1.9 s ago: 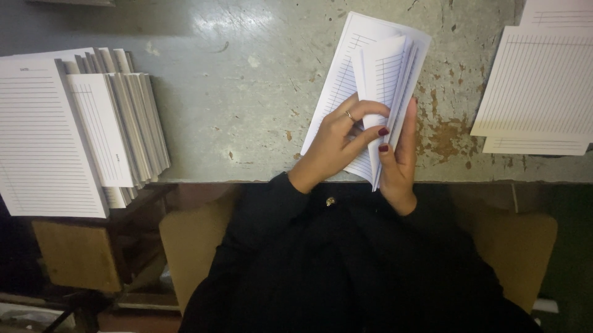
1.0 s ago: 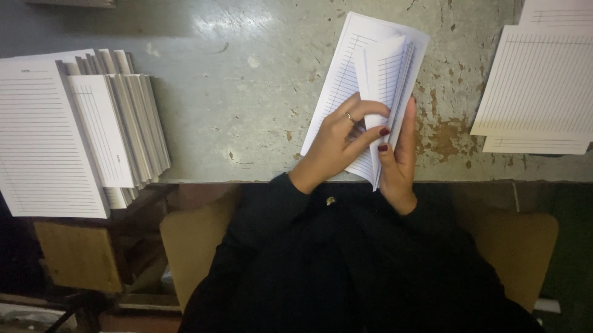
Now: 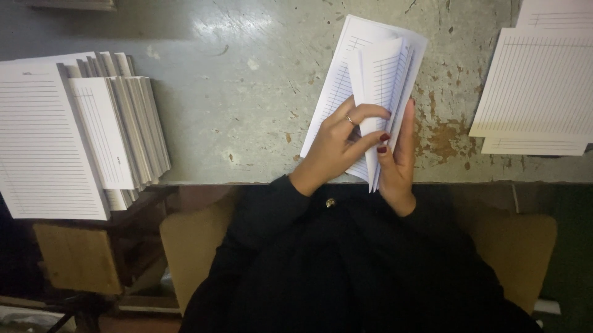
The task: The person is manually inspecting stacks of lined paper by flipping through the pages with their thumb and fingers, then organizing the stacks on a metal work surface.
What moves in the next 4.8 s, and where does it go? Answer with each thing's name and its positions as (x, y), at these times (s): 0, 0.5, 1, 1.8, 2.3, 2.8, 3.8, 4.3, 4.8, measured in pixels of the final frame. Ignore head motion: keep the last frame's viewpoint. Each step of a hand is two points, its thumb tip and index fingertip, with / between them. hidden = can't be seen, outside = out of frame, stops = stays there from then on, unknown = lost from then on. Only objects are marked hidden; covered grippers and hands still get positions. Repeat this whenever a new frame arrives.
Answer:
bunch of lined paper sheets: (370, 94) (369, 95) (369, 95) (369, 95) (369, 96) (368, 96) (358, 101) (340, 108) (217, 120)
left hand: (383, 135)/(387, 116) (383, 131)/(388, 114) (378, 127)/(383, 96) (381, 131)/(386, 107) (365, 123)/(365, 80) (383, 129)/(389, 117) (359, 123)/(365, 120) (317, 141)/(252, 99) (227, 154)/(211, 142)
right hand: (384, 144)/(418, 105) (384, 144)/(417, 105) (382, 144)/(415, 102) (383, 145)/(416, 105) (384, 145)/(415, 106) (383, 144)/(415, 106) (408, 145)/(444, 115) (371, 159)/(380, 133) (282, 153)/(272, 122)

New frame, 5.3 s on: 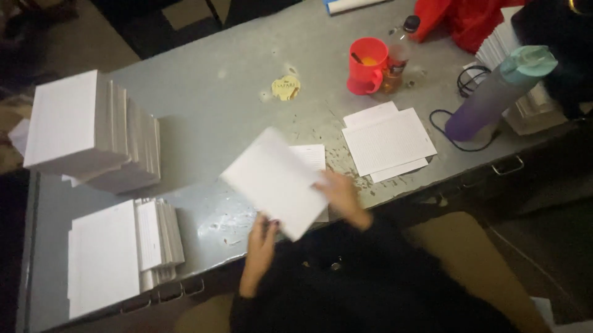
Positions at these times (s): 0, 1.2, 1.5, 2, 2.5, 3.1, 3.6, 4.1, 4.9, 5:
bunch of lined paper sheets: (277, 183) (384, 141) stops
bunch of lined paper sheets: (313, 165) (322, 212) (307, 191) (297, 187) (286, 179) (293, 178) (293, 177) stops
left hand: (275, 223)/(277, 218) (320, 213)/(318, 196) (307, 195)/(308, 180) (298, 185)/(301, 175) (284, 177)/(295, 172) (304, 187)/(300, 172) (305, 186)/(300, 172) (301, 181)/(299, 168) (288, 175)/(279, 160) (292, 178)/(295, 167)
right hand: (313, 185)/(312, 176) (336, 224)/(344, 231) (324, 203)/(327, 181) (315, 201)/(312, 181) (298, 188)/(300, 166) (310, 198)/(315, 168) (313, 201)/(317, 171) (311, 200)/(315, 169) stops

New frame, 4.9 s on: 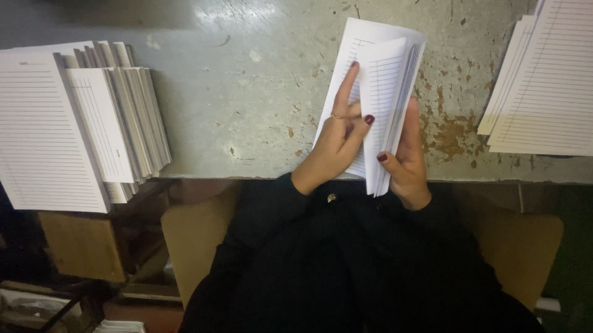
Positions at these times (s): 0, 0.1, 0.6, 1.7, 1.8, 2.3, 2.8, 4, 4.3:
left hand: (369, 114)/(365, 69) (373, 121)/(389, 100) (387, 133)/(392, 100) (386, 135)/(393, 102) (386, 134)/(393, 101) (384, 131)/(393, 101) (367, 121)/(366, 75) (385, 132)/(393, 105) (382, 132)/(393, 104)

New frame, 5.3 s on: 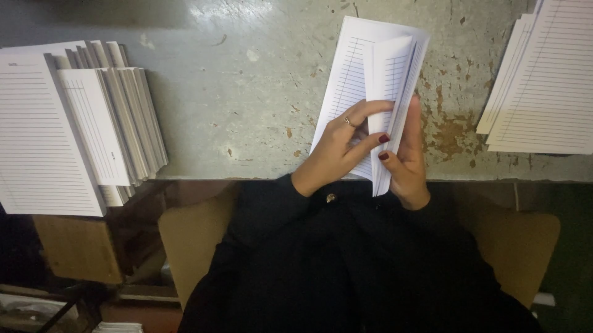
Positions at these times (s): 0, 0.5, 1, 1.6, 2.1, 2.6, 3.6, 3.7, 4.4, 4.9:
left hand: (386, 135)/(393, 103) (385, 134)/(392, 102) (380, 130)/(386, 100) (386, 138)/(391, 109) (387, 136)/(392, 109) (378, 130)/(379, 90) (385, 134)/(393, 112) (384, 135)/(391, 110) (386, 137)/(394, 124) (385, 134)/(393, 123)

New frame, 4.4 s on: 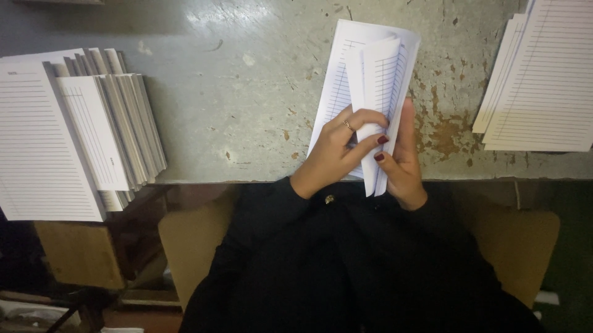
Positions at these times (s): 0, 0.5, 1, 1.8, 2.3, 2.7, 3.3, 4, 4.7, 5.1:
bunch of lined paper sheets: (367, 100) (367, 100) (367, 100) (367, 100) (367, 100) (367, 100) (368, 101) (367, 101) (359, 104) (377, 121)
left hand: (381, 137)/(388, 124) (380, 134)/(388, 123) (366, 129)/(377, 113) (381, 137)/(388, 127) (371, 132)/(386, 120) (382, 139)/(388, 124) (378, 138)/(386, 123) (383, 139)/(388, 121) (365, 128)/(371, 122) (350, 144)/(328, 89)
right hand: (378, 151)/(411, 102) (379, 150)/(411, 100) (375, 151)/(409, 100) (377, 149)/(410, 100) (376, 150)/(408, 101) (378, 151)/(410, 102) (379, 150)/(410, 101) (377, 151)/(409, 101) (410, 146)/(452, 102) (396, 138)/(408, 109)

